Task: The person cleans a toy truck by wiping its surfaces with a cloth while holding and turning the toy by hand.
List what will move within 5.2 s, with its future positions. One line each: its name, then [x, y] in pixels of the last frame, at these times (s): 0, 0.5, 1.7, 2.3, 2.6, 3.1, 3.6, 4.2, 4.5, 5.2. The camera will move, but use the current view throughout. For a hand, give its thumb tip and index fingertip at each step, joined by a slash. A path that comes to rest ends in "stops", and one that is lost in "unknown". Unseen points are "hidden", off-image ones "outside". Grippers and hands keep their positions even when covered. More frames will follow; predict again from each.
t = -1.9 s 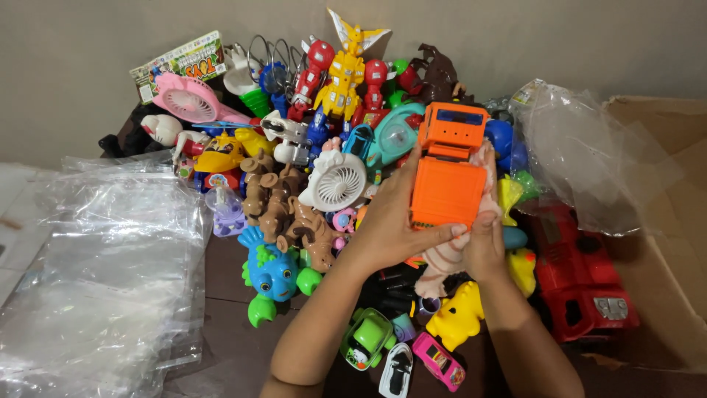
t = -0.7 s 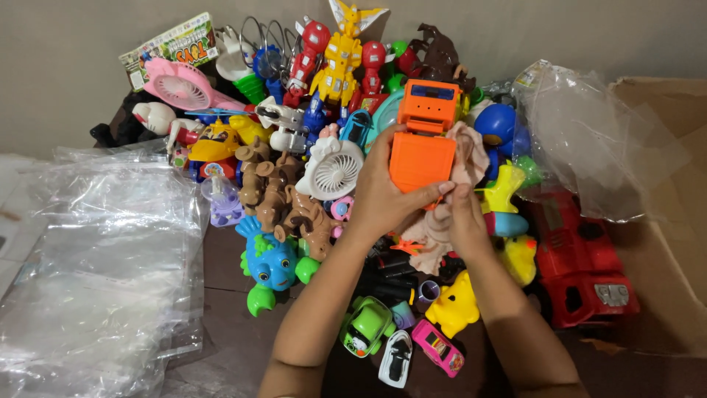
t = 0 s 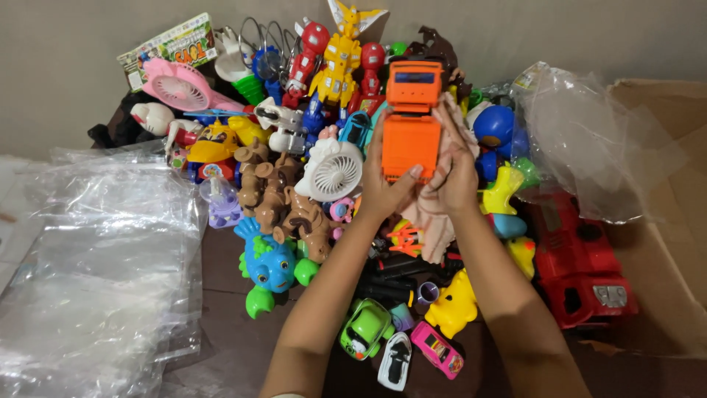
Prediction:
left hand: [419, 163]/[383, 110] [421, 173]/[381, 118] stops
right hand: [451, 151]/[440, 113] [447, 150]/[444, 121] [441, 160]/[442, 152] [447, 157]/[443, 149] [441, 157]/[438, 155] [445, 157]/[441, 149] [449, 156]/[446, 150] [450, 159]/[444, 151] [450, 159]/[445, 149] [460, 158]/[455, 142]

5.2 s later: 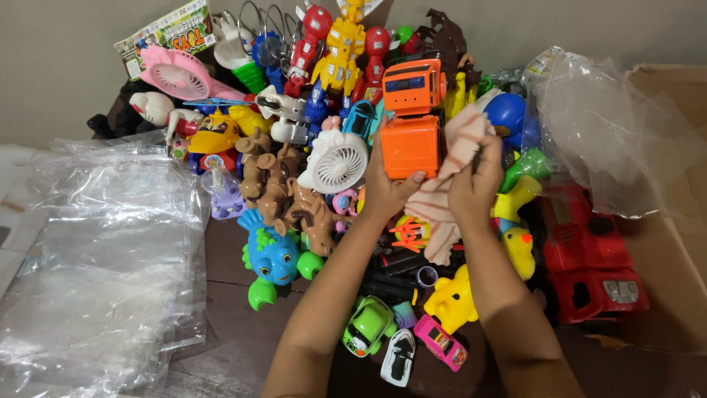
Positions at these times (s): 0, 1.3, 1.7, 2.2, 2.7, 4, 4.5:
orange toy truck: [412, 117] [416, 114] [416, 102] [416, 102] [444, 127] [438, 135] [419, 129]
pale pink striped cloth: [451, 179] [445, 185] [447, 182] [463, 179] [475, 187] [466, 189] [448, 190]
left hand: [427, 175]/[384, 117] [430, 171]/[387, 128] [426, 151]/[374, 107] [368, 131]/[364, 110] [394, 157]/[385, 110] [434, 186]/[389, 110] [433, 182]/[403, 119]
right hand: [466, 154]/[462, 137] [444, 158]/[447, 151] [458, 159]/[459, 145] [496, 147]/[498, 138] [507, 151]/[511, 137] [497, 174]/[493, 141] [443, 178]/[458, 136]

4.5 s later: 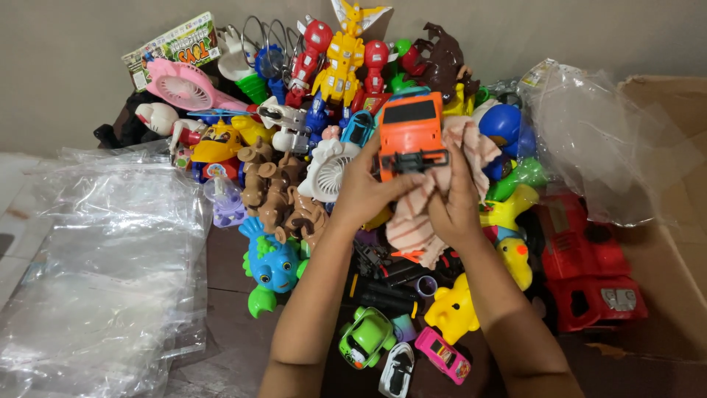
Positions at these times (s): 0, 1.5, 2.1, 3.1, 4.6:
orange toy truck: [412, 135] [399, 129] [418, 132] [438, 153] [434, 128]
pale pink striped cloth: [442, 193] [434, 191] [447, 190] [465, 196] [477, 168]
left hand: [426, 186]/[397, 125] [412, 168]/[376, 108] [432, 184]/[396, 114] [437, 213]/[427, 136] [439, 199]/[401, 121]
right hand: [437, 183]/[450, 141] [439, 180]/[435, 140] [448, 167]/[455, 127] [468, 161]/[471, 125] [490, 150]/[486, 135]

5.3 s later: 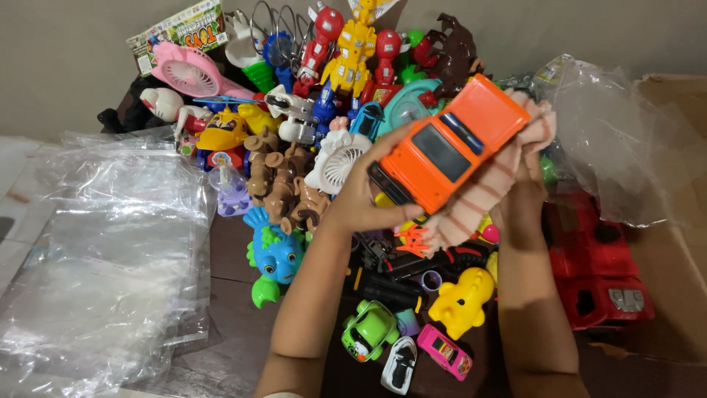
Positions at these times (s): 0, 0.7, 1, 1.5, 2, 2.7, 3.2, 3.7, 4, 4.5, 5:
orange toy truck: [451, 147] [427, 128] [431, 127] [417, 115] [395, 114] [454, 135] [444, 121] [441, 119] [440, 122] [422, 110] [408, 103]
pale pink striped cloth: [489, 182] [468, 186] [461, 190] [454, 190] [494, 167] [467, 210] [464, 200] [458, 195] [457, 196] [458, 182] [445, 190]
left hand: [427, 216]/[417, 132] [331, 121]/[363, 112] [335, 119]/[378, 111] [411, 147]/[404, 140] [426, 161]/[378, 117] [415, 168]/[407, 127] [419, 151]/[393, 119] [444, 170]/[395, 124] [442, 171]/[397, 126] [424, 149]/[377, 120] [411, 141]/[366, 117]
right hand: [520, 144]/[512, 128] [469, 167]/[472, 161] [469, 160]/[489, 138] [436, 164]/[494, 110] [530, 174]/[528, 154] [471, 190]/[482, 153] [470, 167]/[475, 134] [447, 172]/[446, 169] [450, 169]/[450, 170] [466, 169]/[468, 149] [442, 180]/[449, 170]

